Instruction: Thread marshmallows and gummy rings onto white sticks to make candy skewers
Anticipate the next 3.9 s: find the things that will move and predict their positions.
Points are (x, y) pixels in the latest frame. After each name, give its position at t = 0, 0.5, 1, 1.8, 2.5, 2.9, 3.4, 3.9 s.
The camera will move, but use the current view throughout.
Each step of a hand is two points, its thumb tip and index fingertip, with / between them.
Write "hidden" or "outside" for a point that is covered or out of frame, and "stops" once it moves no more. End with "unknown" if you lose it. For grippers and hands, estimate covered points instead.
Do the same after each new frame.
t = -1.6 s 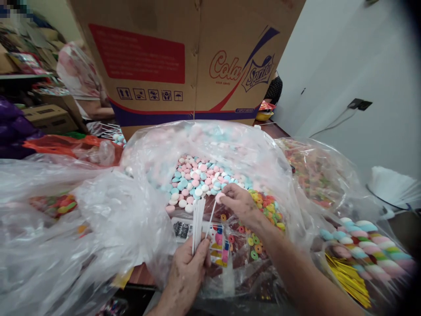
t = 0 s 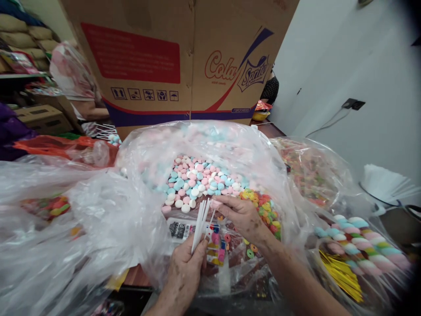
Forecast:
pink marshmallow: (214, 205) (210, 212) (206, 225) (206, 224) (207, 223) (207, 223) (207, 224) (214, 228)
orange gummy ring: (220, 217) (220, 217) (220, 217) (220, 217) (220, 217) (220, 217) (222, 210) (225, 201)
right hand: (215, 206)/(210, 201) (212, 216)/(201, 211) (242, 203)/(237, 206) (241, 215)/(239, 218) (224, 213)/(225, 218) (226, 217)/(225, 220) (219, 217)/(219, 221) (227, 201)/(225, 198)

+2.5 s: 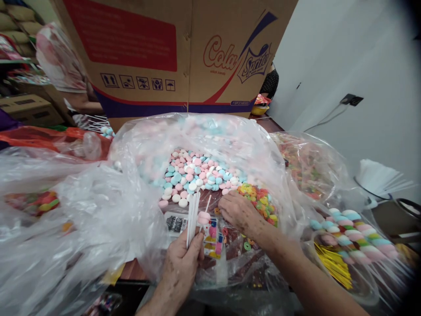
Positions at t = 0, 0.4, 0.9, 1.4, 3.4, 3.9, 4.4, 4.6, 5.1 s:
bundle of white sticks: (193, 218) (193, 218) (193, 218) (202, 222) (193, 219) (193, 220) (201, 221) stops
orange gummy ring: (217, 211) (217, 211) (220, 204) (223, 196) (206, 211) (206, 211) (212, 214) stops
pink marshmallow: (230, 200) (230, 200) (230, 200) (230, 200) (230, 200) (225, 196) (221, 193) stops
right hand: (222, 207)/(222, 213) (223, 211)/(222, 215) (217, 211)/(216, 215) (224, 195)/(223, 192) (228, 187)/(224, 189) (226, 197)/(220, 200) (221, 191)/(222, 190) (219, 192)/(220, 190) (219, 191)/(216, 188)

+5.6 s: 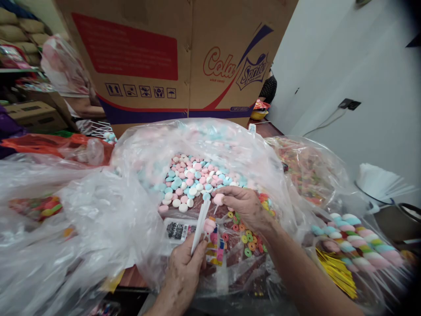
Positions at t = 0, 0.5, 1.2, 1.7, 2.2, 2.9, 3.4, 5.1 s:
orange gummy ring: (211, 219) (211, 219) (207, 221) (204, 223) (205, 223) (206, 224) (212, 226) (206, 224)
pink marshmallow: (218, 199) (215, 204) (206, 221) (206, 215) (206, 215) (209, 216) (215, 218) (207, 215)
orange gummy ring: hidden hidden hidden hidden hidden hidden (223, 202) (210, 207)
left hand: (204, 241)/(203, 261) (203, 242)/(201, 262) (201, 239)/(201, 254) (203, 236)/(203, 257) (203, 237)/(202, 258) (205, 238)/(206, 252) (207, 241)/(209, 254) (204, 237)/(201, 258)
right hand: (218, 198)/(215, 194) (215, 204)/(207, 201) (208, 223)/(195, 215) (240, 203)/(235, 208) (235, 208)/(232, 211) (229, 213)/(228, 217) (222, 206)/(224, 203) (222, 206)/(216, 209)

